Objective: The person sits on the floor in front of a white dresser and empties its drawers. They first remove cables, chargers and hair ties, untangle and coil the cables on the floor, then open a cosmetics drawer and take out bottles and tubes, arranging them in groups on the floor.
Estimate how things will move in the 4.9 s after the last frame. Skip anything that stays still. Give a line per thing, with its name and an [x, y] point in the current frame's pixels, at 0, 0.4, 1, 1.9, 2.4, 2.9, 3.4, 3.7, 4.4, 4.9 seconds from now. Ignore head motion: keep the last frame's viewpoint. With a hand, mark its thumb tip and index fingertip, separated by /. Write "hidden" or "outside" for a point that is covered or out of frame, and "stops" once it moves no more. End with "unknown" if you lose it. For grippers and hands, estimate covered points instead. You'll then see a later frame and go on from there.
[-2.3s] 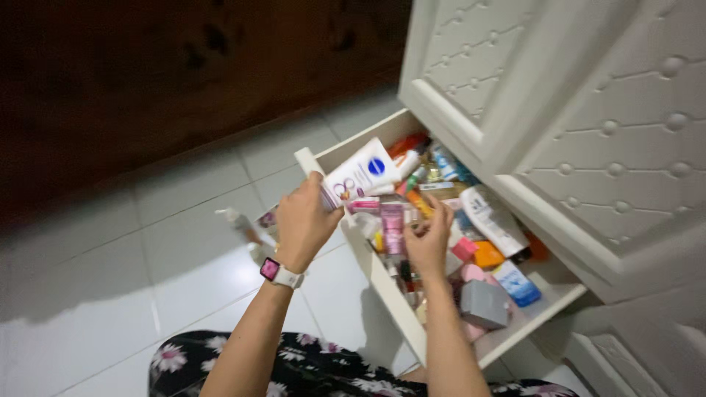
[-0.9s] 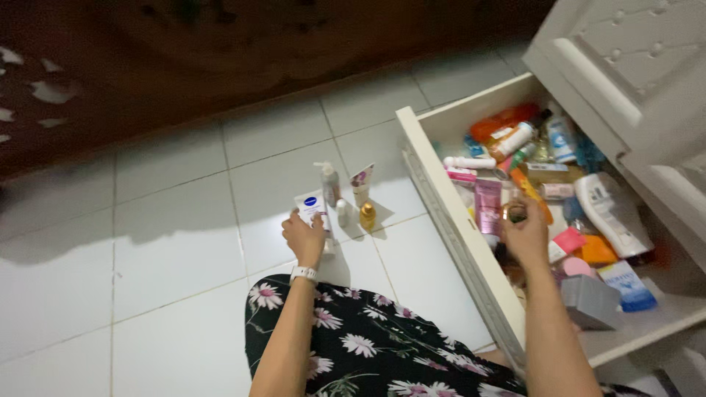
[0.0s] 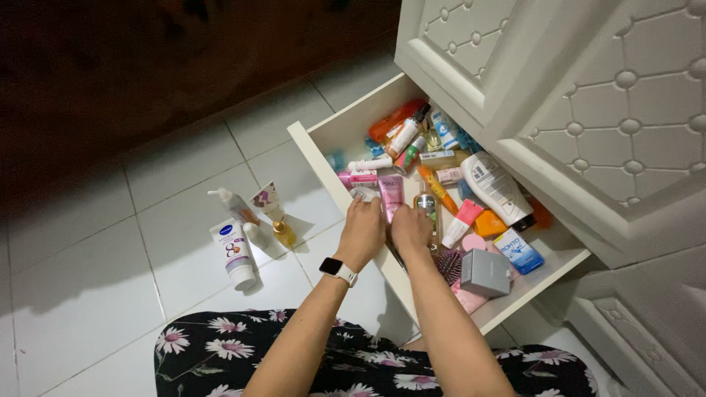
large pink Pond's tube: [392, 196] [404, 179] [321, 161] [220, 255] [218, 262] [216, 271] stops
amber pump bottle with green label: [426, 210] [426, 210] [426, 210] [426, 210] [426, 210] [424, 214] [422, 195] [399, 183] [314, 221] [324, 228]
left hand: [380, 218]/[380, 208] [388, 197]/[384, 192] [333, 176]/[330, 173] [225, 259]/[210, 266] [212, 236]/[189, 225] [397, 225]/[390, 198] [398, 224]/[389, 206] [389, 196]/[382, 185] [317, 219]/[298, 210] [322, 230]/[314, 218]
right hand: [401, 215]/[403, 217] [401, 200]/[408, 203] [362, 208]/[370, 183] [354, 226]/[348, 195] [372, 207]/[375, 191] [417, 218]/[439, 205] [405, 211]/[432, 185] [387, 200]/[407, 169] [386, 191]/[392, 173] [395, 197]/[397, 184]

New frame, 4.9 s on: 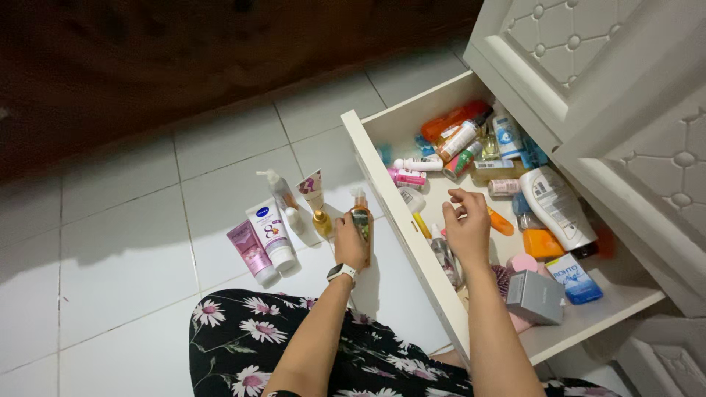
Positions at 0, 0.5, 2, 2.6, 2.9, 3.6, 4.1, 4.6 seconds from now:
small dark-capped bottle: hidden hidden [321, 234] [309, 243] stops
clear spray bottle with white cap: [446, 259] [446, 259] [446, 259] [446, 259] [446, 259] [453, 272] [470, 210] [299, 172]
left hand: [360, 228]/[353, 214] [417, 218]/[414, 205] [338, 235]/[327, 229] [314, 249]/[306, 238] [314, 248]/[309, 239] [439, 247]/[438, 224] [461, 232]/[452, 206] [317, 189]/[298, 168]
right hand: [445, 206]/[449, 192] [441, 224]/[445, 217] [451, 199]/[452, 192] [452, 212]/[454, 206] [454, 213]/[454, 209] [440, 256]/[465, 241] [466, 203]/[463, 192] [414, 212]/[418, 196]

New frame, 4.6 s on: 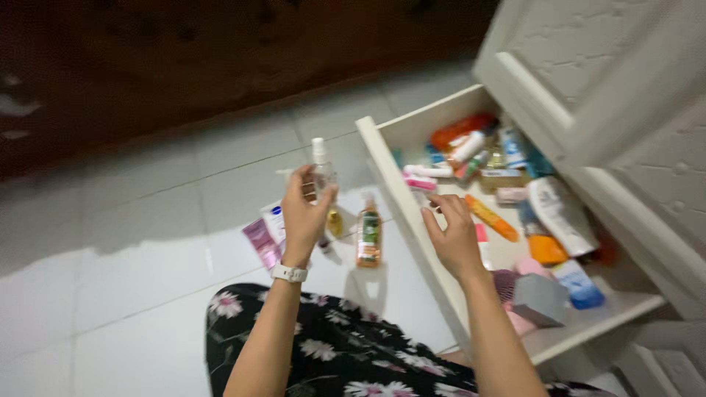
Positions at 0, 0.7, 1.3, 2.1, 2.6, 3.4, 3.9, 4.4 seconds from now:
clear spray bottle with white cap: [322, 171] [236, 224] [231, 248] stops
small coral and white tube: [482, 241] [482, 241] [482, 241] [473, 248] [430, 222] [346, 260] [346, 268] [346, 268]
slim beige makeup tube: hidden hidden hidden [464, 287] [464, 287] [464, 287] [456, 264] [448, 224]
left hand: [335, 188]/[318, 169] [242, 228]/[231, 219] [293, 215]/[272, 198] [442, 263]/[438, 251] [436, 227]/[430, 220] [344, 261]/[339, 250] [433, 252]/[430, 226] [442, 236]/[439, 220]
right hand: [426, 215]/[430, 200] [391, 221]/[391, 191] [402, 211]/[406, 192] [470, 260]/[489, 242] [435, 249]/[441, 226] [474, 256]/[476, 255] [461, 249]/[468, 248] [480, 225]/[476, 217]

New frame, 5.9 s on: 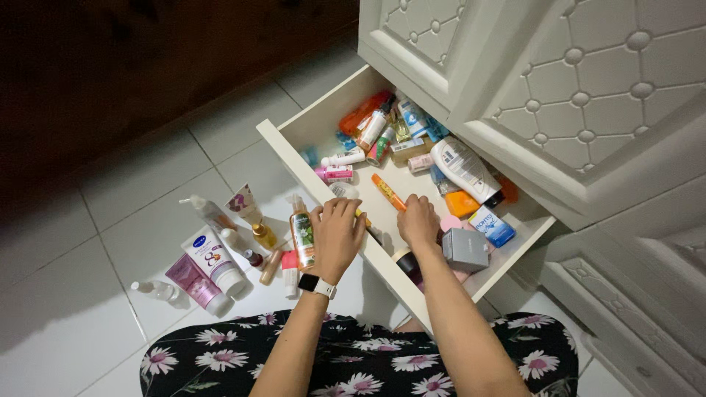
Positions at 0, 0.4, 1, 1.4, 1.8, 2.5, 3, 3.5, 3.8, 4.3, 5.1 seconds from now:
slim orange tube: [392, 196] [377, 166] [137, 287] [182, 291] [173, 306] stops
slim black bottle: hidden hidden hidden hidden hidden hidden [378, 238] [361, 195] [290, 185] [272, 205] [268, 211]
thin yellow cosmetic stick: [364, 219] [364, 219] hidden hidden hidden [362, 211] [362, 219] [373, 179] [310, 175] [279, 200] [295, 224]
left hand: [364, 217]/[359, 201] [348, 193]/[331, 176] [127, 285]/[127, 286] [165, 288]/[153, 299] [170, 248]/[161, 246] [354, 236]/[348, 216] [354, 237]/[349, 216] [350, 238]/[341, 211] [235, 245]/[235, 237] [225, 249]/[224, 244] [227, 251]/[226, 246]
right hand: [403, 212]/[409, 206] [396, 181]/[401, 175] [238, 239]/[237, 229] [231, 242]/[232, 232] [280, 189]/[279, 183] [361, 218]/[371, 213] [362, 226]/[367, 218] [355, 185]/[359, 180] [292, 181]/[295, 158] [273, 207]/[273, 190] [292, 230]/[298, 224]

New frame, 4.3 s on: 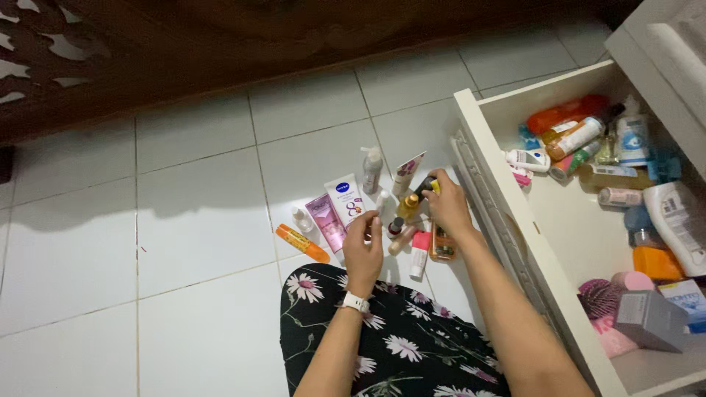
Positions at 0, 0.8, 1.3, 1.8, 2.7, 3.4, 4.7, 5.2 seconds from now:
thin yellow cosmetic stick: [436, 187] [432, 213] [427, 220] stops
clear round plastic case: hidden hidden hidden [514, 202] [449, 224] [418, 239] stops
pink roll-on deodorant: [520, 175] [520, 175] [520, 175] [520, 175] [520, 175] [520, 175] [506, 161] [376, 211]
left hand: [377, 221]/[375, 214] [377, 223]/[375, 216] [375, 227]/[374, 221] [378, 234]/[375, 228] [371, 228]/[369, 225] [369, 227]/[367, 223] [367, 225]/[365, 220] [344, 223]/[337, 217]
right hand: [425, 191]/[431, 173] [425, 218]/[430, 214] [460, 202]/[460, 196] [503, 203]/[520, 196] [447, 228]/[457, 215] [470, 202]/[468, 199] [497, 183]/[501, 156] [373, 224]/[372, 195]

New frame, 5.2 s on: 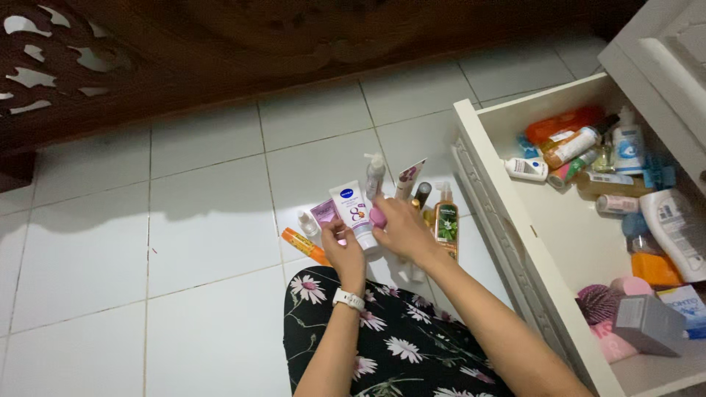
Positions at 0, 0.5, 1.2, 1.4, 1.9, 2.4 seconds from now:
pink roll-on deodorant: [378, 217] [381, 225] [381, 233] stops
small white bottle with round cap: [526, 169] [526, 169] [526, 169] [509, 172] [505, 188] [499, 141]
left hand: [348, 229]/[341, 223] [350, 226]/[345, 222] [372, 229]/[362, 224] [381, 232]/[368, 225] [378, 229]/[366, 225] [378, 223]/[369, 219]
right hand: [375, 231]/[375, 202] [382, 235]/[383, 221] [483, 162]/[490, 152] [509, 181]/[515, 166] [502, 208]/[514, 181] [499, 138]/[497, 130]

